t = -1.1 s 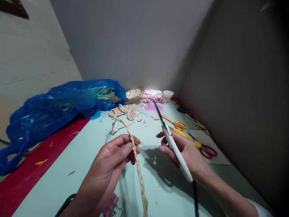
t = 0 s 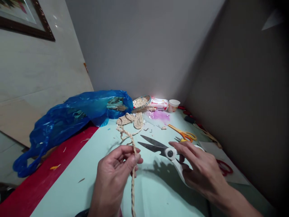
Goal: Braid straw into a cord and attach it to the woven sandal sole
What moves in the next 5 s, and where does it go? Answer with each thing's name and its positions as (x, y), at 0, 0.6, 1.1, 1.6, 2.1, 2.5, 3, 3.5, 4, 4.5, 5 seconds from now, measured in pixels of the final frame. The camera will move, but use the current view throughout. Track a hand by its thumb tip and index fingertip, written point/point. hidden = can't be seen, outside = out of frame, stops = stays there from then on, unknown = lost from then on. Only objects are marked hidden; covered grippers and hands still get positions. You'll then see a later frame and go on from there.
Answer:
white-handled scissors: (170, 153) (170, 157) (170, 158) (169, 157) (167, 159) (168, 161) (171, 152) (172, 156) (171, 157) (177, 151) (166, 158)
braided straw cord: (134, 165) (135, 166) (138, 168) (140, 169) (133, 168) (137, 170) (136, 170) (132, 168) (132, 168) (132, 169) (157, 176)
left hand: (142, 152)/(139, 152) (142, 154)/(136, 147) (146, 156)/(141, 149) (148, 159)/(143, 154) (140, 153)/(139, 149) (145, 159)/(145, 154) (144, 155)/(142, 151) (141, 152)/(136, 142) (141, 154)/(136, 146) (140, 152)/(138, 146) (158, 163)/(158, 165)
right hand: (189, 163)/(170, 146) (189, 158)/(172, 145) (187, 158)/(172, 147) (185, 160)/(171, 149) (181, 168)/(163, 154) (186, 171)/(166, 150) (173, 163)/(168, 152) (192, 164)/(171, 145) (189, 157)/(173, 144) (172, 161)/(170, 152) (156, 188)/(158, 168)

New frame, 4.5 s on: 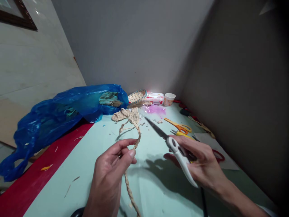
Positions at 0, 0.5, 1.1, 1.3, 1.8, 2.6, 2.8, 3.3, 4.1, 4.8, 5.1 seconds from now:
white-handled scissors: (173, 143) (163, 151) (170, 146) (169, 149) (160, 160) (165, 152) (162, 155) (160, 160) stops
braided straw cord: (128, 164) (153, 169) (160, 168) (160, 170) (158, 166) (141, 161) (139, 163) (137, 165) (137, 168) (134, 167) (133, 169)
left hand: (136, 146)/(133, 141) (154, 156)/(154, 158) (142, 154)/(145, 159) (140, 152)/(143, 158) (141, 147)/(138, 149) (128, 140)/(128, 137) (127, 141)/(126, 137) (130, 144)/(128, 137) (132, 152)/(129, 143) (128, 145)/(128, 139) (128, 147)/(128, 141)
right hand: (169, 153)/(166, 144) (153, 181)/(155, 161) (168, 180)/(158, 162) (166, 186)/(162, 165) (162, 169)/(158, 164) (159, 170)/(160, 155) (160, 168)/(155, 153) (180, 170)/(157, 147) (179, 163)/(160, 148) (177, 165)/(156, 145) (182, 166)/(158, 145)

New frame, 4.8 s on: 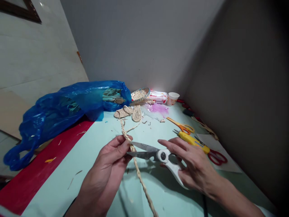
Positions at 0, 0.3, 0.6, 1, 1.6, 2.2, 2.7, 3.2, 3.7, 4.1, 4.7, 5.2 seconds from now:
white-handled scissors: (163, 156) (163, 158) (164, 156) (173, 139) (164, 154) (160, 160) (161, 160) (171, 147) (171, 144) (173, 141) (169, 152) (171, 154)
braided straw cord: (136, 165) (135, 166) (136, 168) (142, 170) (147, 166) (144, 165) (139, 171) (153, 170) (158, 167) (148, 169) (143, 162) (143, 164)
left hand: (131, 142)/(131, 136) (131, 144)/(131, 138) (130, 143)/(130, 139) (133, 140)/(133, 139) (147, 148)/(143, 142) (144, 146)/(141, 147) (131, 137)/(129, 141) (155, 152)/(147, 162) (159, 155)/(159, 161) (147, 147)/(144, 147) (139, 147)/(137, 139) (140, 149)/(137, 137)
right hand: (178, 164)/(159, 143) (184, 165)/(160, 144) (183, 159)/(163, 144) (159, 160)/(161, 152) (156, 196)/(153, 168) (158, 215)/(151, 181) (162, 216)/(156, 187) (152, 170)/(160, 154) (156, 161)/(164, 153) (162, 162)/(165, 150) (179, 164)/(164, 148) (191, 158)/(168, 141)

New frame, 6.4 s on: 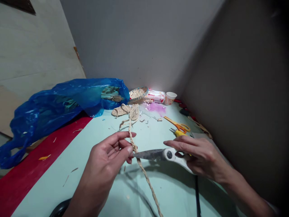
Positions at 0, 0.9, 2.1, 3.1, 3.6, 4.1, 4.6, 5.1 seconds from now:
white-handled scissors: (169, 154) (161, 149) (160, 152) (160, 150) (163, 148) (164, 148) (166, 149) (161, 148)
braided straw cord: (139, 162) (145, 160) (144, 159) (141, 158) (143, 160) (138, 157) (134, 158) (135, 162)
left hand: (137, 143)/(134, 135) (147, 145)/(144, 140) (142, 143)/(140, 136) (142, 144)/(137, 130) (148, 149)/(144, 134) (139, 141)/(135, 128) (138, 141)/(131, 125) (142, 143)/(134, 128)
right hand: (185, 152)/(167, 145) (152, 192)/(154, 162) (147, 196)/(153, 163) (172, 162)/(157, 141) (175, 151)/(163, 142) (168, 155)/(160, 145) (186, 158)/(165, 139) (181, 154)/(165, 140)

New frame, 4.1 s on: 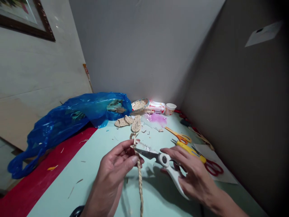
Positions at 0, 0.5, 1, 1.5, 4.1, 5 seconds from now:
white-handled scissors: (164, 160) (166, 160) (162, 159) (161, 159) (159, 147) (168, 152)
braided straw cord: (139, 168) (136, 168) (137, 172) (136, 174) hidden (144, 151)
right hand: (168, 166)/(160, 156) (186, 170)/(165, 151) (181, 166)/(165, 151) (180, 168)/(162, 158) (164, 158)/(160, 150) (170, 161)/(163, 147)

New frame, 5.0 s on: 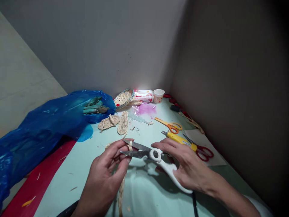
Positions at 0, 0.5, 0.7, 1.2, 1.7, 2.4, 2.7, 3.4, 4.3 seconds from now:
white-handled scissors: (156, 155) (155, 156) (155, 156) (162, 143) (149, 147) (147, 158) (147, 158) (147, 167) (144, 162)
braided straw cord: (125, 169) (125, 171) (125, 171) (132, 168) (134, 174) (132, 169) (132, 170) (122, 169) (126, 170)
left hand: (133, 156)/(130, 142) (134, 157)/(135, 143) (132, 156)/(133, 144) (129, 152)/(131, 143) (133, 154)/(131, 147) (127, 146)/(120, 134) (123, 145)/(118, 133) (118, 144)/(113, 132) (122, 145)/(110, 136)
right hand: (159, 164)/(151, 150) (159, 163)/(155, 158) (160, 162)/(155, 160) (155, 158)/(156, 147) (140, 179)/(143, 159) (133, 204)/(142, 171) (135, 204)/(143, 170) (142, 206)/(144, 175) (139, 187)/(142, 168)

